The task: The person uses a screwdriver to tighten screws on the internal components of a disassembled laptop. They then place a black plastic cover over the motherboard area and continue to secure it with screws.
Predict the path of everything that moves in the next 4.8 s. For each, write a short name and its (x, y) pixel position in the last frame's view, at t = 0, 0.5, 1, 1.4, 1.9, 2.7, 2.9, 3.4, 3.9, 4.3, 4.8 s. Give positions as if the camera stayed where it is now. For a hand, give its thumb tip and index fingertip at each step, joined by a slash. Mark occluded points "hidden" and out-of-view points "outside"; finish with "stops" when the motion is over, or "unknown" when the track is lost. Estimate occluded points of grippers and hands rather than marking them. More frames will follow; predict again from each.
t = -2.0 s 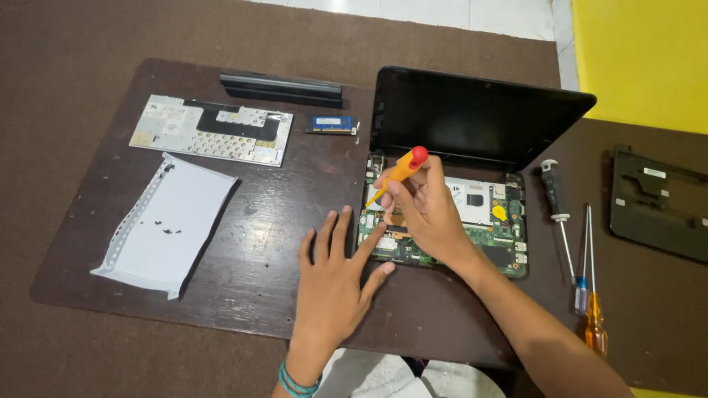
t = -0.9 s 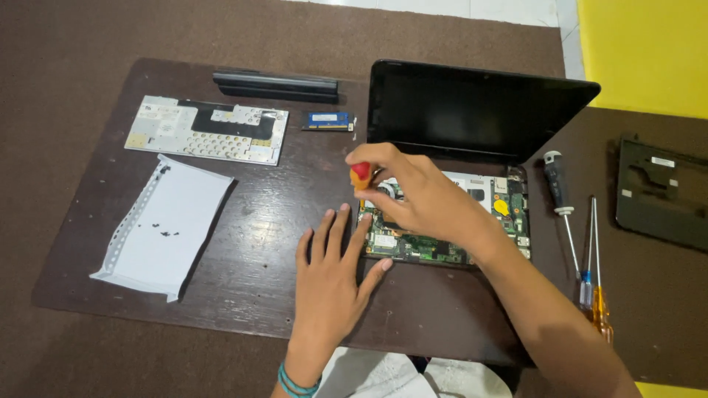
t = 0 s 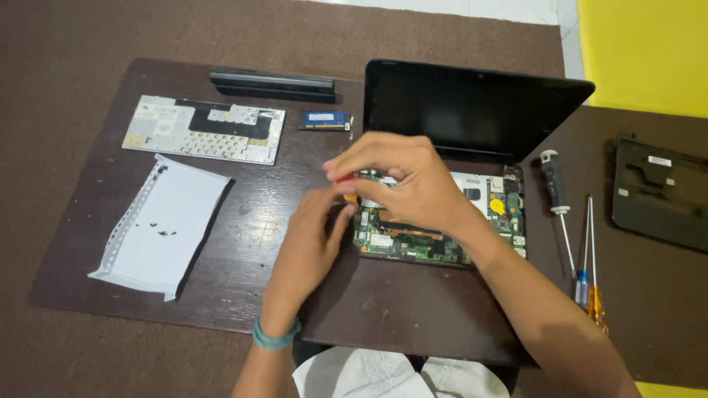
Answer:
orange screwdriver with red cap: (348, 190) (353, 173) (355, 164) (359, 167) (366, 170) (536, 218) (585, 245) (590, 250) (581, 249) (584, 246) (576, 239)
left hand: (352, 210)/(357, 191) (373, 208)/(365, 178) (365, 200)/(366, 194) (363, 200)/(364, 200) (360, 218)/(364, 202) (483, 257)/(481, 250) (521, 267)/(524, 260) (529, 257)/(532, 258) (521, 256)/(529, 254) (512, 244)/(523, 234) (549, 253)/(571, 239)
right hand: (339, 188)/(331, 177) (343, 177)/(345, 151) (338, 181)/(349, 146) (340, 189)/(358, 148) (355, 187)/(354, 153) (518, 239)/(529, 204) (563, 259)/(577, 236) (571, 258)/(591, 234) (563, 255)/(585, 235) (616, 252)/(597, 218) (590, 245)/(593, 223)

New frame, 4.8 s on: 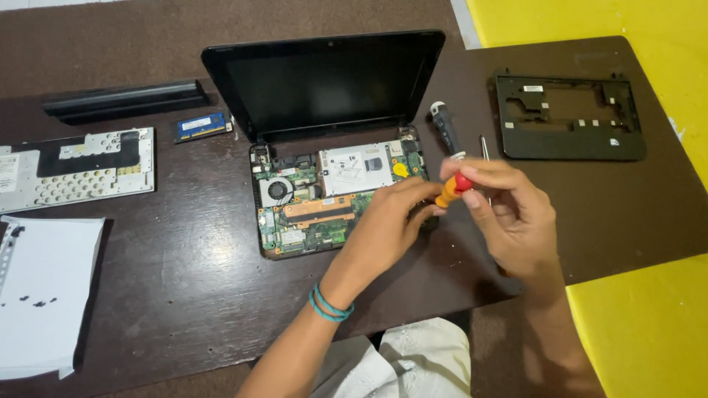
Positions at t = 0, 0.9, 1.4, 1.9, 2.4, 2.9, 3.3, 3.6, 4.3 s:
orange screwdriver with red cap: (449, 192) (461, 185) (468, 182) (467, 184) (471, 183) (482, 178) (472, 182) (464, 176) (473, 173)
left hand: (439, 210)/(454, 191) (427, 206)/(446, 192) (420, 215)/(434, 204) (418, 216)/(430, 209) (418, 214)/(429, 209) (418, 214)/(422, 213) (416, 210)/(420, 209) (411, 207)/(416, 203) (418, 205)/(423, 203)
right hand: (462, 195)/(459, 173) (459, 197)/(469, 164) (467, 193)/(480, 162) (466, 196)/(476, 163) (469, 195)/(479, 164) (481, 189)/(495, 156) (467, 194)/(483, 159) (460, 188)/(471, 153) (456, 190)/(479, 151)

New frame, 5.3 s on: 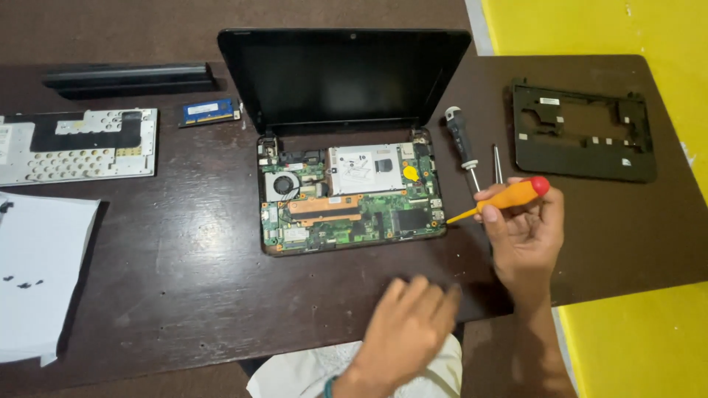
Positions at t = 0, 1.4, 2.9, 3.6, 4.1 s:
orange screwdriver with red cap: (503, 199) (471, 209) (472, 212) (465, 219) (475, 214)
left hand: (454, 310)/(455, 288) (424, 279)/(431, 235) stops
right hand: (490, 208)/(513, 187) (459, 220)/(501, 197) (487, 217)/(497, 192) (471, 225)/(487, 207) (466, 223)/(507, 196)

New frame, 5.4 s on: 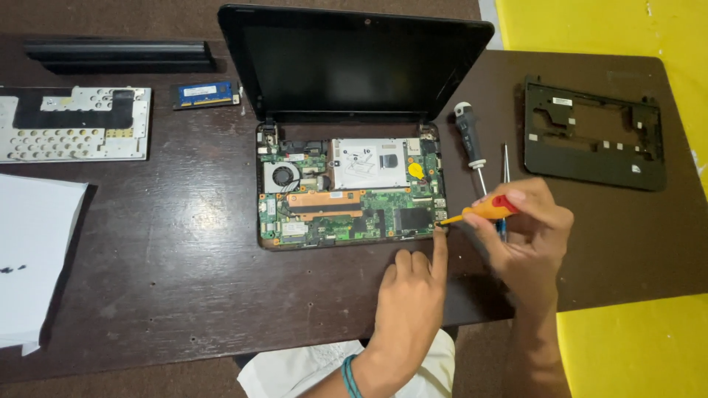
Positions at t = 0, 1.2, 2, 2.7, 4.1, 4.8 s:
orange screwdriver with red cap: (485, 210) (479, 210) (479, 210) (479, 208) (497, 203) (471, 188)
left hand: (424, 276)/(438, 231) (421, 274)/(437, 230) (421, 274)/(438, 230) (421, 274)/(437, 232) (418, 275)/(438, 231) (367, 255)/(361, 222)
right hand: (469, 216)/(515, 194) (464, 220)/(508, 194) (477, 226)/(511, 198) (483, 223)/(506, 200) (482, 218)/(532, 177) (453, 202)/(528, 143)

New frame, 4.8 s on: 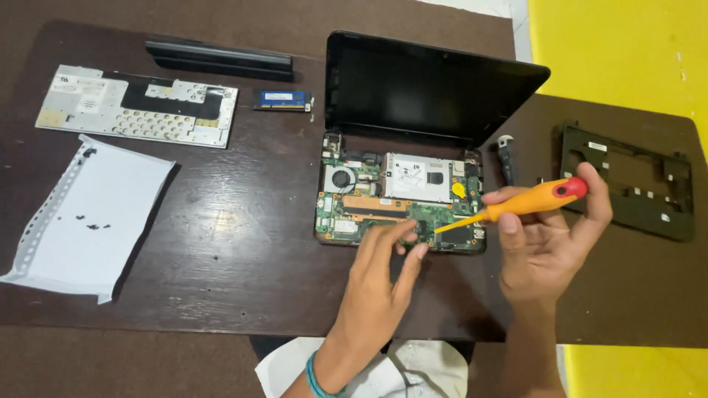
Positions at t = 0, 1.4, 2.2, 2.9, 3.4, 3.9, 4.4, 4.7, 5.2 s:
orange screwdriver with red cap: (524, 202) (520, 235) (341, 156) (326, 168) (328, 167) (324, 174) (317, 163) (316, 164) (310, 176)
left hand: (420, 252)/(416, 223) (427, 264)/(431, 250) (337, 231)/(320, 205) (331, 229)/(320, 204) (329, 230)/(320, 205) (329, 230)/(320, 205) (320, 191)/(323, 179) (316, 190)/(320, 183) (321, 188)/(320, 184)
right hand: (506, 213)/(580, 169) (502, 250)/(573, 200) (336, 175)/(348, 114) (327, 185)/(330, 135) (327, 184)/(332, 137) (321, 191)/(327, 144) (307, 172)/(300, 127) (317, 165)/(304, 138) (306, 184)/(296, 156)

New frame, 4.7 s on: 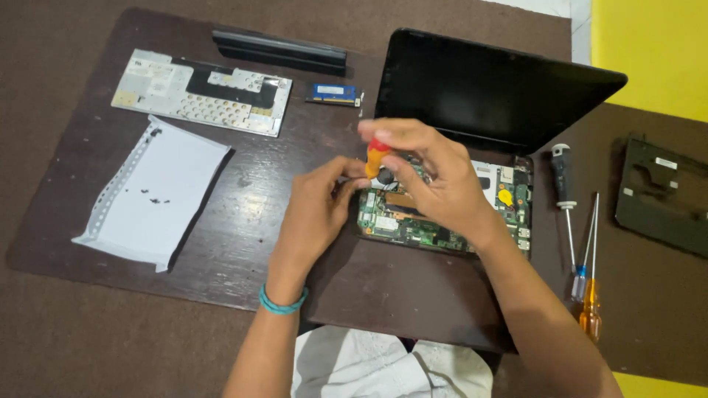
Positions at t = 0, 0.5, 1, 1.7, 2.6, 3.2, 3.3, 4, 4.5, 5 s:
orange screwdriver with red cap: (375, 158) (368, 170) (372, 163) (378, 162) (371, 159) (374, 157) (374, 158) (369, 158) (361, 153) (354, 157)
left hand: (369, 184)/(375, 177) (376, 182)/(374, 179) (349, 191)/(364, 197) (369, 177)/(373, 184) (363, 179)/(371, 174) (345, 181)/(364, 175) (350, 181)/(365, 176) (357, 183)/(367, 181) (367, 181)/(372, 173) (366, 185)/(364, 188)
right hand: (380, 159)/(370, 131) (369, 177)/(363, 149) (368, 179)/(349, 137) (350, 174)/(377, 155) (368, 169)/(370, 146) (374, 163)/(362, 132) (374, 164)/(364, 135) (391, 145)/(352, 138) (371, 157)/(360, 135) (506, 189)/(480, 148)

